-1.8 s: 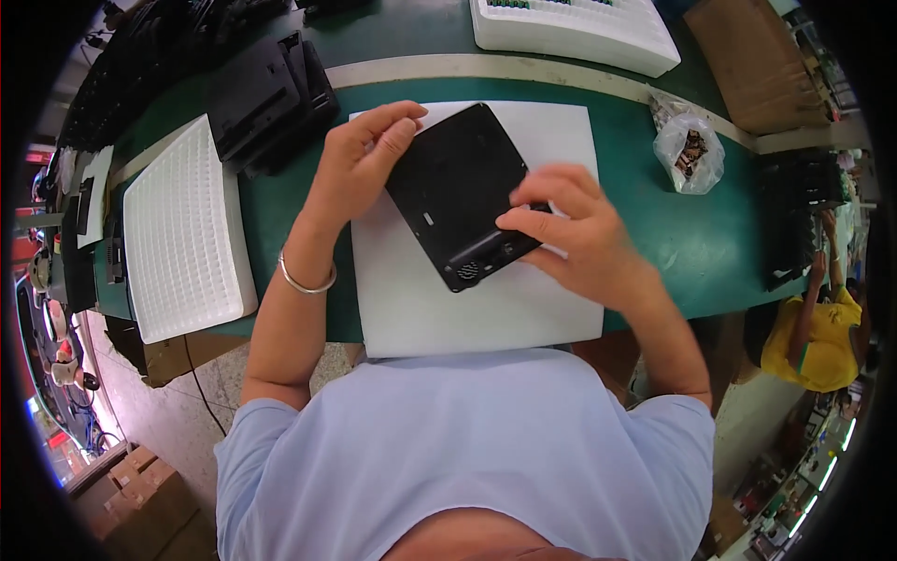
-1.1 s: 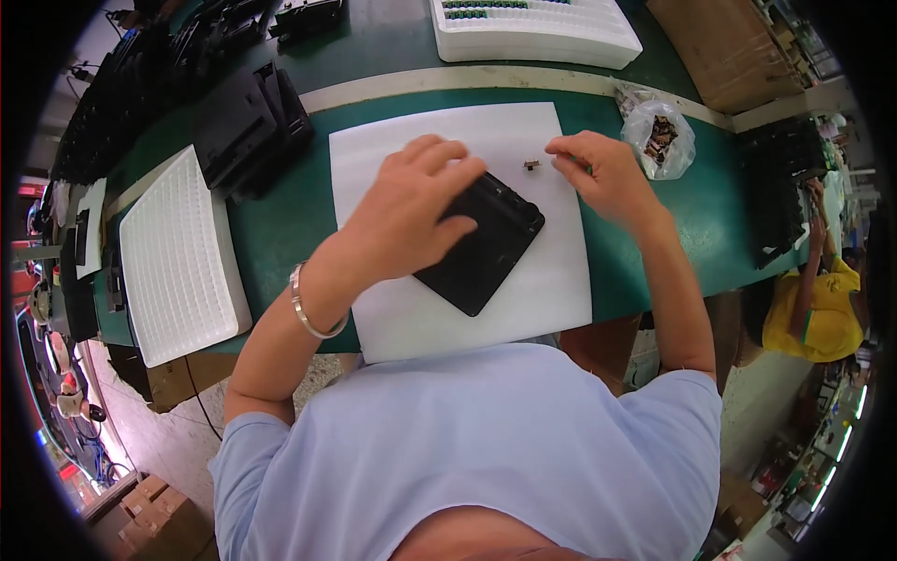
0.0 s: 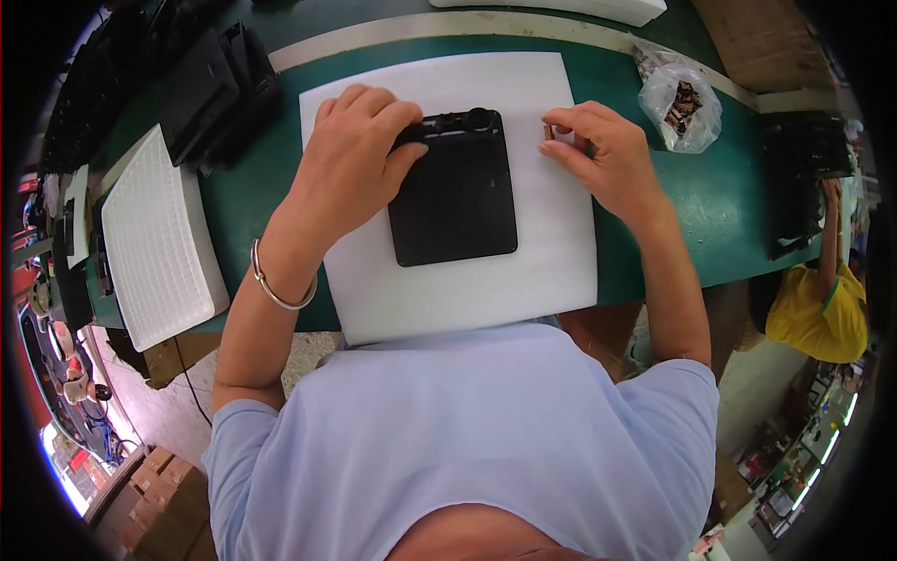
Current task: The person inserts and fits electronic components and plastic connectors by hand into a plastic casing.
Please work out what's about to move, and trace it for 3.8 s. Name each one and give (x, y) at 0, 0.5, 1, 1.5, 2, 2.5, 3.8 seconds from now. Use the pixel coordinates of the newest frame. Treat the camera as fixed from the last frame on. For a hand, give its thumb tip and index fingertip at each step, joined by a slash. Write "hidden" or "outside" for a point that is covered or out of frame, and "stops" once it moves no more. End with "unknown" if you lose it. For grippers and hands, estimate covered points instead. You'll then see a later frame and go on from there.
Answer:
small copper and metal slide switch: (548, 132) (552, 132) (542, 133) (485, 177) (478, 178) stops
left hand: (415, 150)/(417, 119) (445, 142)/(447, 110) (447, 136)/(450, 105) (449, 140)/(450, 106) (450, 138)/(450, 105) (456, 142)/(459, 110) (450, 151)/(453, 116)
right hand: (549, 147)/(547, 120) (560, 144)/(553, 124) (552, 150)/(547, 133) (507, 183)/(503, 167) (507, 185)/(503, 168) (553, 50)/(555, 40) outside

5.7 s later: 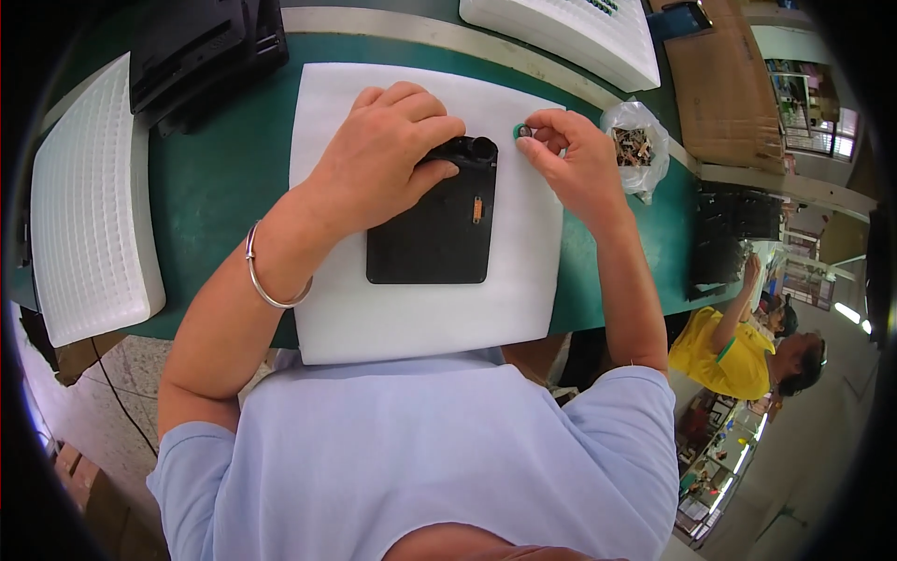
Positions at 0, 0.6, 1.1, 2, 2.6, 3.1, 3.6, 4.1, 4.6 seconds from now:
round green potentiometer: (521, 132) (518, 132) (516, 137) (514, 141) (485, 149) (484, 147) (485, 149) (481, 152) (481, 136)
right hand: (526, 144)/(529, 125) (518, 142)/(527, 125) (524, 146)/(515, 128) (526, 153)/(518, 132) (499, 162)/(496, 141) (493, 160)/(494, 144) (505, 154)/(505, 135) (497, 149)/(498, 138) (514, 139)/(514, 134)

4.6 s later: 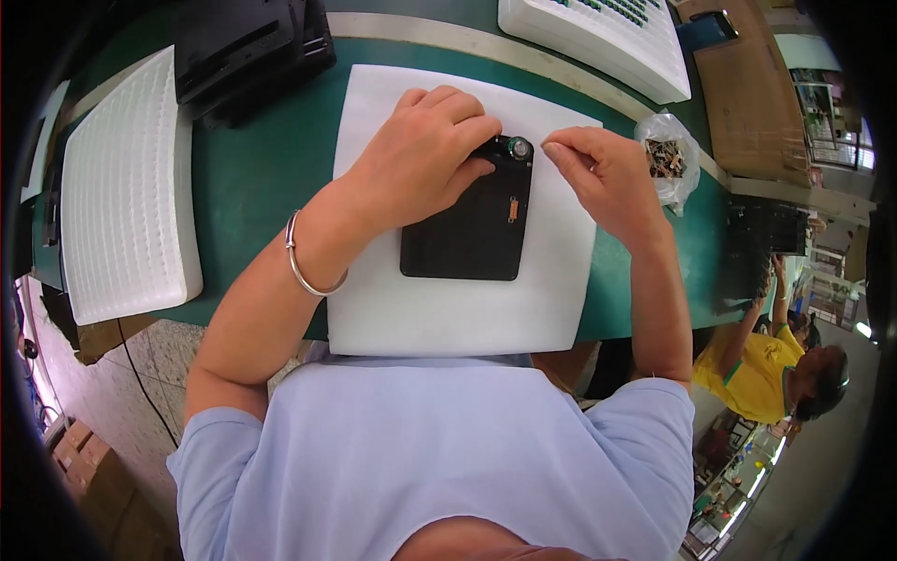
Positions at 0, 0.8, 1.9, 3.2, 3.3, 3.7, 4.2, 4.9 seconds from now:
black plastic casing: (464, 208) (470, 188) (167, 113) (178, 112) (179, 112) (173, 117) (169, 160) (441, 218)
small copper and metal slide switch: (513, 209) (506, 189) (176, 97) (184, 96) (186, 96) (180, 100) (179, 143) (489, 230)
round green potentiometer: (520, 147) (513, 120) (182, 52) (193, 51) (194, 50) (186, 55) (193, 63) (501, 166)
left hand: (475, 164)/(493, 133) (474, 146)/(473, 120) (166, 77)/(170, 53) (162, 87)/(162, 68) (161, 85)/(162, 66) (155, 90)/(154, 74) (145, 110)/(143, 85) (435, 170)/(444, 142)
right hand: (551, 151)/(551, 147) (560, 161)/(561, 154) (586, 184)/(585, 181) (566, 169)/(564, 161) (568, 169)/(566, 160) (573, 167)/(570, 160) (564, 175)/(564, 165) (522, 179)/(519, 156)

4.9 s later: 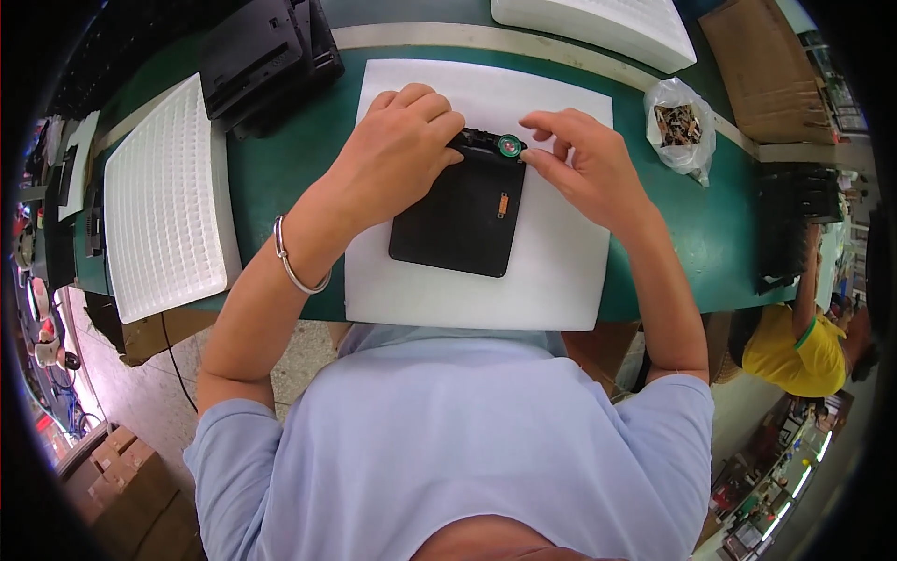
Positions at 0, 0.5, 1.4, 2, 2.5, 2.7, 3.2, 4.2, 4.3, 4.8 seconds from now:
round green potentiometer: (510, 144) (508, 142) (508, 141) (512, 143) (509, 142) (512, 142) (508, 155) (500, 182) stops
right hand: (532, 154)/(526, 132) (509, 155)/(502, 130) (519, 152)/(516, 139) (523, 134)/(526, 128) (516, 140)/(520, 136) (515, 141)/(522, 139) (529, 137)/(527, 135) (551, 147)/(536, 135) (543, 156)/(534, 134) (501, 193)/(509, 174)

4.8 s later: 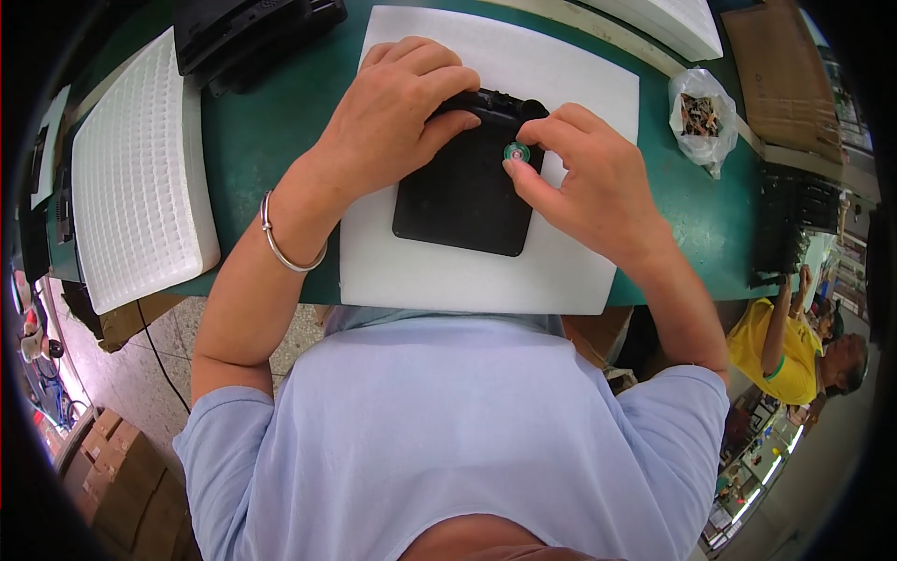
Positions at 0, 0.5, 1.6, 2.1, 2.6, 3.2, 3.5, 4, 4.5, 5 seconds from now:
small copper and metal slide switch: hidden hidden (513, 151) (517, 150) (513, 129) (507, 146) (504, 155) (499, 168) stops
round green potentiometer: (516, 153) (511, 149) (521, 135) (531, 132) (524, 126) (551, 136) (530, 150) (518, 122) (513, 138) (557, 105)
left hand: (464, 117)/(470, 85) (466, 115)/(469, 87) (464, 117)/(472, 87) (478, 138)/(490, 111) (497, 148)/(494, 133) (493, 172)/(493, 155) (511, 163)/(520, 127) (499, 140)/(511, 104) (510, 158)/(510, 117) (468, 123)/(479, 93)
right hand: (519, 168)/(530, 147) (521, 157)/(528, 152) (531, 139)/(523, 129) (536, 149)/(530, 137) (530, 143)/(530, 126) (564, 142)/(549, 136) (548, 153)/(526, 142) (541, 111)/(513, 106) (527, 135)/(499, 132) (562, 118)/(556, 93)

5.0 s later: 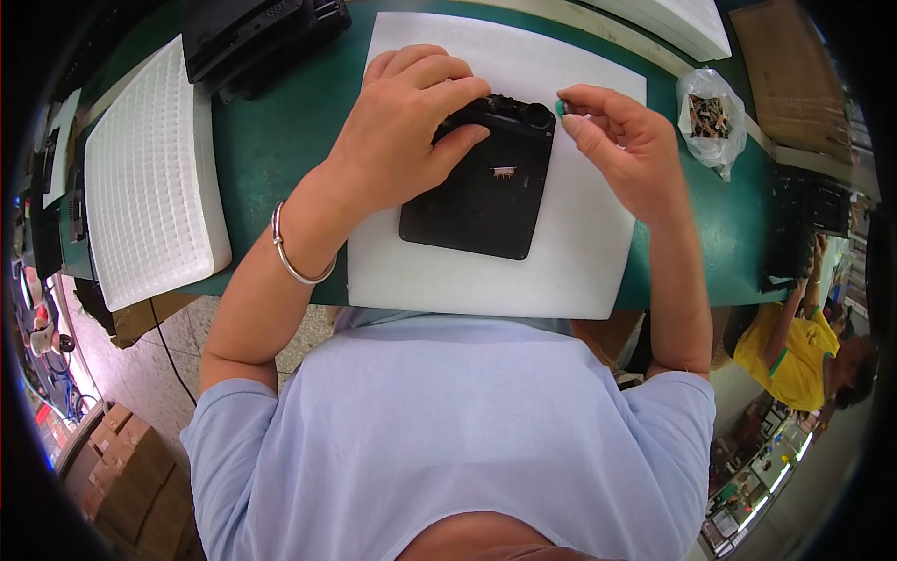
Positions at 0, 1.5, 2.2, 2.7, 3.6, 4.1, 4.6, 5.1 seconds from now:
small copper and metal slide switch: (503, 171) (503, 171) (503, 171) (503, 172) (528, 134) (524, 130) (525, 130) (520, 125)
round green potentiometer: (562, 108) (533, 114) (534, 113) (534, 110) (534, 110) (534, 110) (534, 110) hidden
left hand: (474, 127)/(483, 96) (473, 123)/(482, 92) (476, 120)/(482, 95) (474, 122)/(485, 91) (499, 146)/(512, 129) (494, 142)/(509, 125) (494, 137)/(505, 126) (490, 142)/(495, 131)
right hand: (567, 120)/(561, 96) (544, 121)/(543, 107) (542, 123)/(542, 107) (508, 184)/(515, 169) (552, 122)/(529, 120) (551, 124)/(528, 117) (546, 128)/(526, 110) (541, 124)/(525, 105)

